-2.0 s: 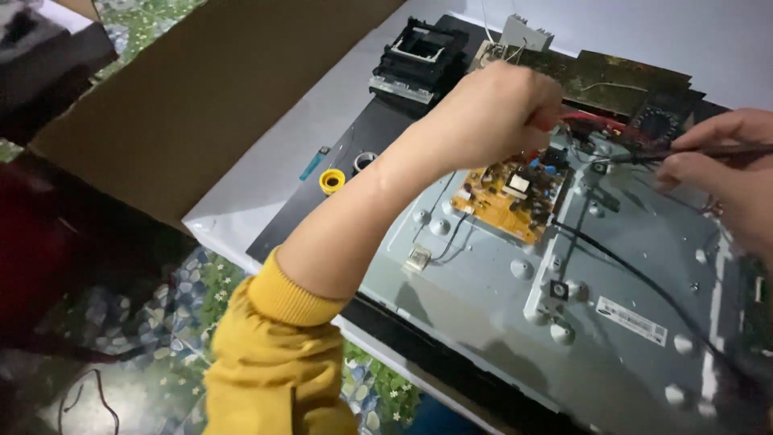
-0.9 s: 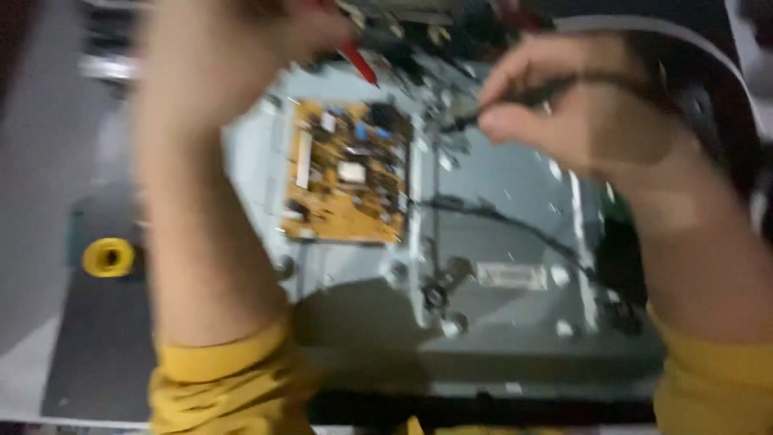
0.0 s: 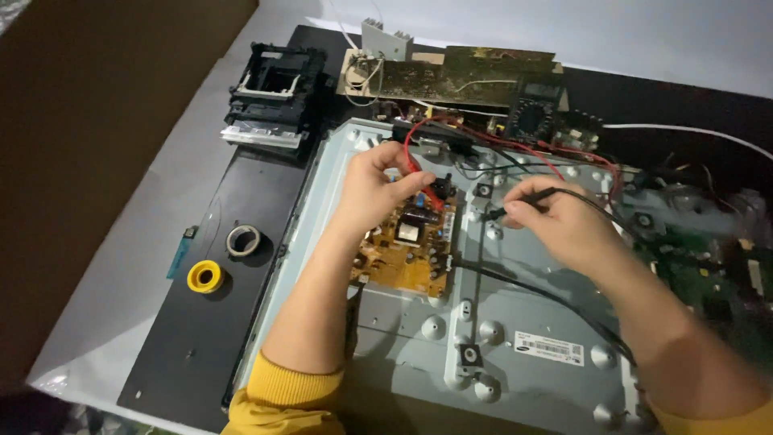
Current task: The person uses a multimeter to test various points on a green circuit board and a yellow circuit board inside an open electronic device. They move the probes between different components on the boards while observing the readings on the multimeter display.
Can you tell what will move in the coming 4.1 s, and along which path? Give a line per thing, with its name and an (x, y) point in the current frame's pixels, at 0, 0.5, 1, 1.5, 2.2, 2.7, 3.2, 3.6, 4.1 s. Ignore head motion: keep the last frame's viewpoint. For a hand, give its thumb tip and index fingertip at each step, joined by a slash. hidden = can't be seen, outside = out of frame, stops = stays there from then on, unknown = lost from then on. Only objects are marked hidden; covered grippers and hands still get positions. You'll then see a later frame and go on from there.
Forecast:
black multimeter probe: (517, 205) (560, 189) (548, 143) (494, 163) (506, 153) (485, 182) stops
left hand: (428, 177)/(412, 175) (417, 156)/(393, 163) (417, 163)/(395, 167) (422, 167)/(402, 166) (423, 171)/(400, 174) (421, 176)/(403, 175) (436, 190)/(415, 184) (438, 192)/(418, 187) (434, 199)/(416, 192)
right hand: (508, 209)/(505, 208) (548, 191)/(539, 189) (535, 150)/(526, 144) (485, 171)/(481, 162) (476, 157)/(474, 155) (478, 192)/(479, 183) (474, 189)/(473, 184) stops

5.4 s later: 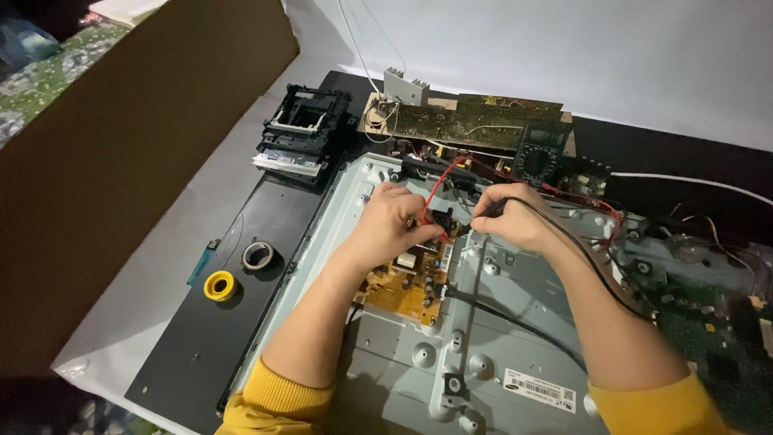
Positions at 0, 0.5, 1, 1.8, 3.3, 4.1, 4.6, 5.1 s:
red multimeter probe: (434, 228) (421, 210) (422, 213) (423, 211) (414, 210) (414, 207) (411, 209) (414, 214)
black multimeter probe: (486, 215) (486, 207) (479, 213) (478, 212) (468, 214) (458, 220) (465, 216) (455, 225)
left hand: (442, 235)/(420, 226) (426, 211)/(408, 206) (430, 208)/(415, 203) (431, 207)/(414, 206) (420, 199)/(403, 202) (417, 197)/(403, 203) (410, 192)/(397, 198) (417, 200)/(404, 203)
right hand: (474, 222)/(476, 220) (474, 218)/(474, 213) (470, 222)/(469, 216) (466, 224)/(469, 219) (456, 222)/(453, 216) (451, 230)/(449, 226) (454, 221)/(450, 220) (449, 237)/(446, 232)

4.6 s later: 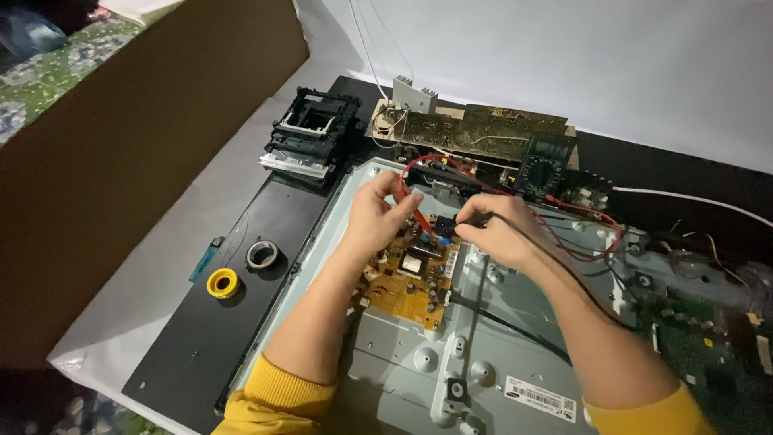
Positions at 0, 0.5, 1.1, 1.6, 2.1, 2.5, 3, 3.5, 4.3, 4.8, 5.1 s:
red multimeter probe: (417, 214) (420, 219) (421, 219) (422, 220) (422, 221) (422, 222) (422, 221) (418, 222) (419, 223) (427, 224) (429, 224)
black multimeter probe: (471, 222) (460, 232) (457, 233) (455, 237) (463, 230) (458, 237) (453, 240) (455, 238) (453, 240) (479, 230) (471, 236)
left hand: (417, 198)/(404, 202) (424, 205)/(411, 208) (422, 208)/(411, 209) (422, 208)/(409, 210) (424, 208)/(409, 211) (423, 210)/(409, 212) (424, 210)/(408, 211) (418, 208)/(409, 209) (424, 212)/(408, 213) (433, 214)/(415, 215) (435, 217)/(414, 217)
right hand: (460, 228)/(456, 226) (454, 243)/(451, 238) (455, 239)/(451, 237) (449, 244)/(448, 241) (454, 236)/(450, 234) (454, 240)/(450, 242) (448, 244)/(444, 248) (451, 241)/(448, 243) (446, 243)/(444, 247) (475, 237)/(466, 241) (473, 242)/(461, 247)

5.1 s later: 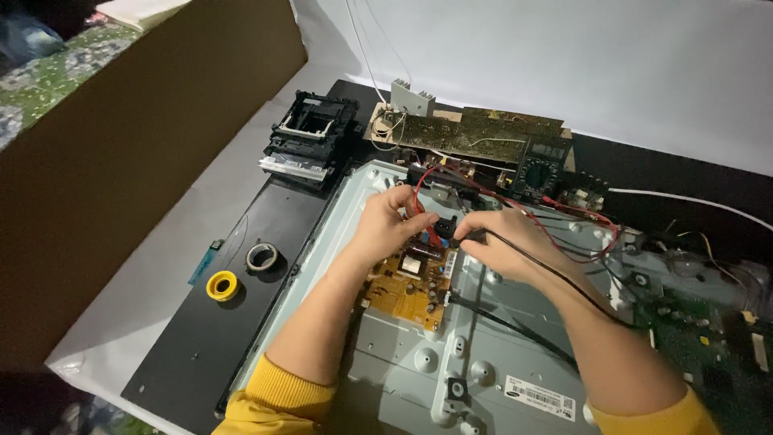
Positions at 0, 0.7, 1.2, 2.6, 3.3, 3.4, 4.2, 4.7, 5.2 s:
black multimeter probe: (470, 237) (471, 237) (471, 238) (474, 238) (514, 207) (523, 213) (558, 263) (510, 259) (482, 281)
left hand: (434, 218)/(413, 219) (439, 226)/(419, 221) (439, 228)/(420, 222) (446, 234)/(423, 226) (435, 216)/(417, 210) (433, 213)/(412, 207) (431, 214)/(408, 212) (430, 225)/(405, 218) (437, 235)/(418, 223)
right hand: (471, 243)/(459, 248) (471, 244)/(462, 250) (471, 244)/(463, 250) (472, 241)/(467, 248) (495, 224)/(496, 214) (504, 222)/(503, 214) (556, 263)/(551, 255) (507, 255)/(507, 258) (478, 281)/(482, 278)

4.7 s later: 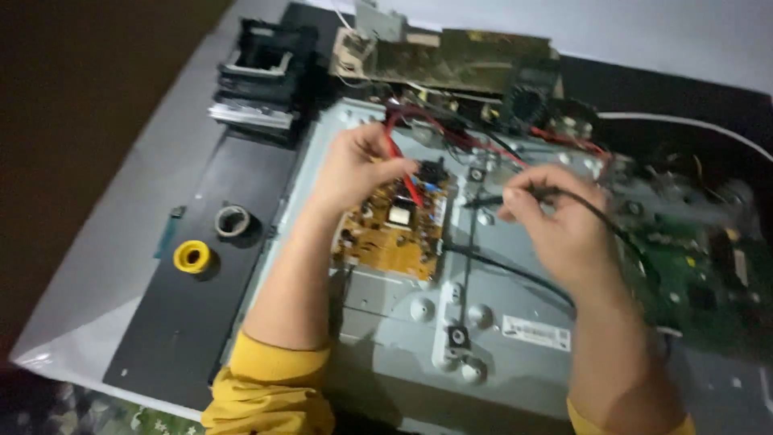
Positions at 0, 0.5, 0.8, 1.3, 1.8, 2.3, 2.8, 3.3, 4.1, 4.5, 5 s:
red multimeter probe: (406, 176) (411, 183) (417, 187) (414, 192) (412, 190) (410, 188) (408, 190) (409, 185) (423, 195) (422, 195) (407, 193)
black multimeter probe: (510, 198) (476, 223) (467, 222) (466, 223) (468, 222) (465, 218) (466, 220) (467, 217) (474, 219) (474, 219) (463, 224)
left hand: (417, 167)/(389, 163) (425, 178)/(404, 166) (427, 183)/(406, 171) (425, 192)/(405, 178) (423, 194)/(413, 178) (415, 186)/(407, 172) (415, 191)/(406, 177) (419, 183)/(408, 168) (433, 195)/(423, 182) (431, 194)/(421, 182) (419, 183)/(408, 178)
right hand: (506, 193)/(506, 198) (472, 224)/(476, 220) (470, 227)/(468, 223) (469, 226)/(466, 222) (470, 225)/(465, 221) (463, 218)/(458, 214) (461, 220)/(456, 216) (466, 217)/(462, 217) (473, 212)/(468, 221) (472, 214)/(468, 222) (457, 219)/(457, 223)

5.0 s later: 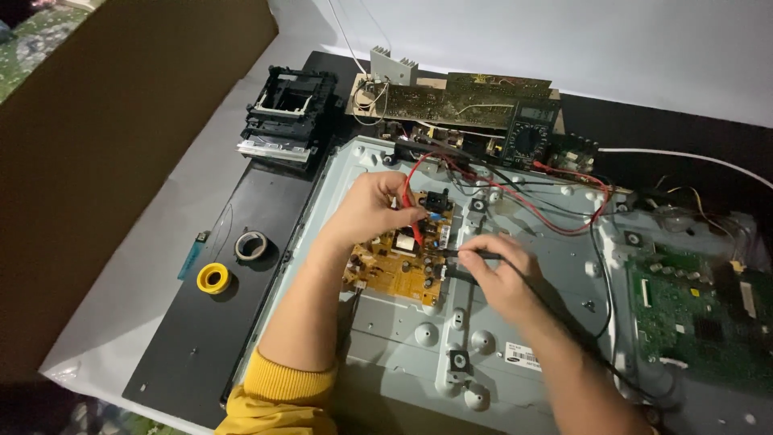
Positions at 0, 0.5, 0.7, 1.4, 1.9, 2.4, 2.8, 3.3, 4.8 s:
red multimeter probe: (413, 224) (415, 223) (415, 224) (413, 224) (414, 225) (414, 226) (416, 227) (428, 233) (417, 234)
left hand: (424, 215)/(414, 210) (424, 221)/(415, 212) (425, 222)/(416, 213) (422, 216)/(413, 209) (425, 219)/(413, 213) (424, 221)/(414, 213) (421, 218)/(414, 210) (435, 228)/(426, 222) (428, 227)/(416, 220)

